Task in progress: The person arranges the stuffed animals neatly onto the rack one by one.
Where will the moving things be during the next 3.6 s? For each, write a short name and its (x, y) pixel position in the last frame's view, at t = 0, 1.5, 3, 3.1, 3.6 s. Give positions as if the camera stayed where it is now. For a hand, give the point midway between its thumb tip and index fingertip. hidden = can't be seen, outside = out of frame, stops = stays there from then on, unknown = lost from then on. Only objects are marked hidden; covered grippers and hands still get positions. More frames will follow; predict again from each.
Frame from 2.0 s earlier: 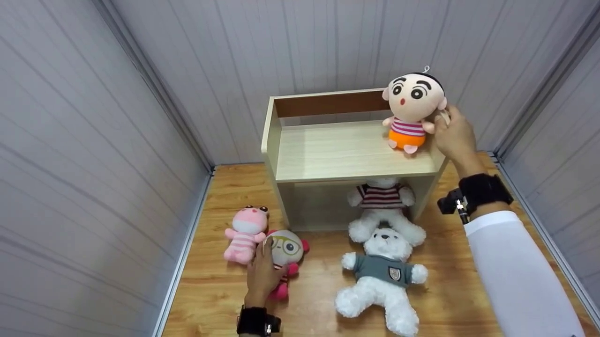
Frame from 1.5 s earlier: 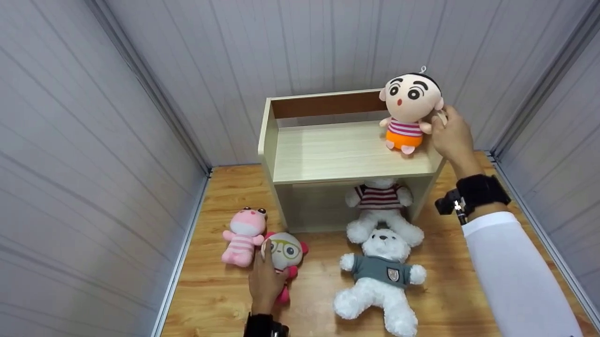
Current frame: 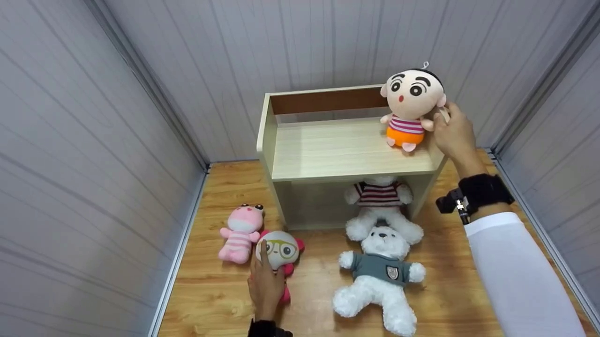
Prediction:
pink and white plush panda with yellow glasses: (277, 262) (292, 248) (322, 164) (324, 160) (331, 136)
left hand: (270, 253) (282, 239) (308, 160) (310, 157) (319, 134)

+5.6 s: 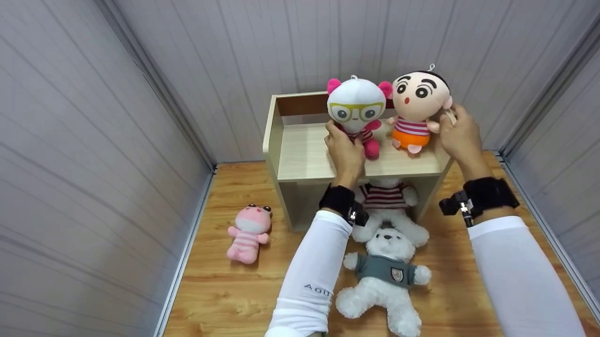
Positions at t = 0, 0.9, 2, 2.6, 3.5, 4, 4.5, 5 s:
pink and white plush panda with yellow glasses: (356, 117) (354, 116) (359, 107) stops
left hand: (344, 125) (349, 132) (353, 138) (352, 139) (349, 138) (345, 150) (342, 168) (330, 186)

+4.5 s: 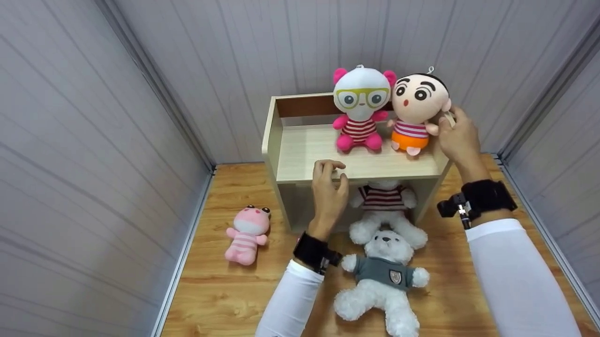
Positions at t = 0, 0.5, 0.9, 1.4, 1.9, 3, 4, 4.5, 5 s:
left hand: (341, 169) (329, 188) (296, 203) (254, 206) (246, 225) (242, 239) (236, 239) (236, 242) (240, 244)

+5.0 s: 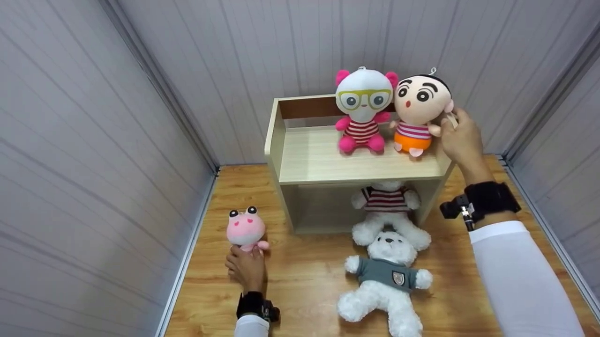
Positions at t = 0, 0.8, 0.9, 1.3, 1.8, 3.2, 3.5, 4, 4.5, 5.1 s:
pink plush frog: (247, 241) (247, 242) (247, 242) (245, 244) (246, 247) (263, 246) (271, 237) (269, 221) (273, 201) (297, 176)
left hand: (243, 245) (244, 247) (245, 247) (245, 250) (250, 249) (266, 244) (273, 232) (271, 217) (270, 196) (286, 177)

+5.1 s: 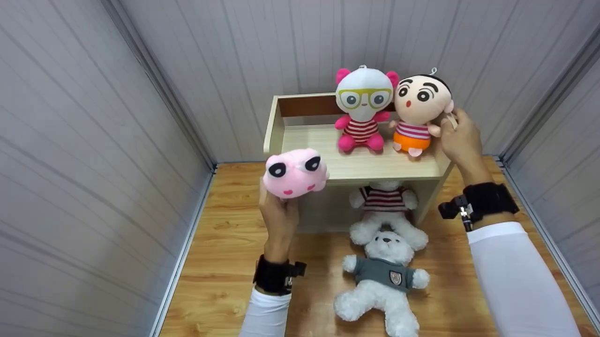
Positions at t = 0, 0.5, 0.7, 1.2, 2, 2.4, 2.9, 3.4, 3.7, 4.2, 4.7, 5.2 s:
pink plush frog: (296, 175) (310, 154) (309, 150) (309, 142) (308, 130) (308, 124) (306, 123) (305, 121) (304, 116) (303, 109) stops
left hand: (284, 176) (292, 158) (293, 156) (296, 151) (295, 143) (296, 144) (304, 151) (308, 152) (306, 153) (305, 149) (307, 149) (310, 150)

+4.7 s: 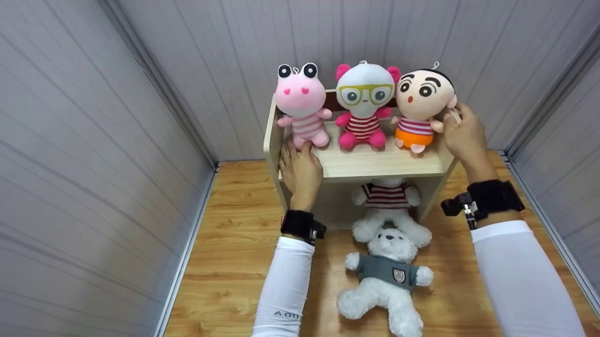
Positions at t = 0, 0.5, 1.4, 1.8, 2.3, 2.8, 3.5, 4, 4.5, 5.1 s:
left hand: (307, 147) (311, 148) (314, 157) (313, 162) (311, 173) (321, 200) (347, 247) (360, 267) (359, 258) (363, 257)

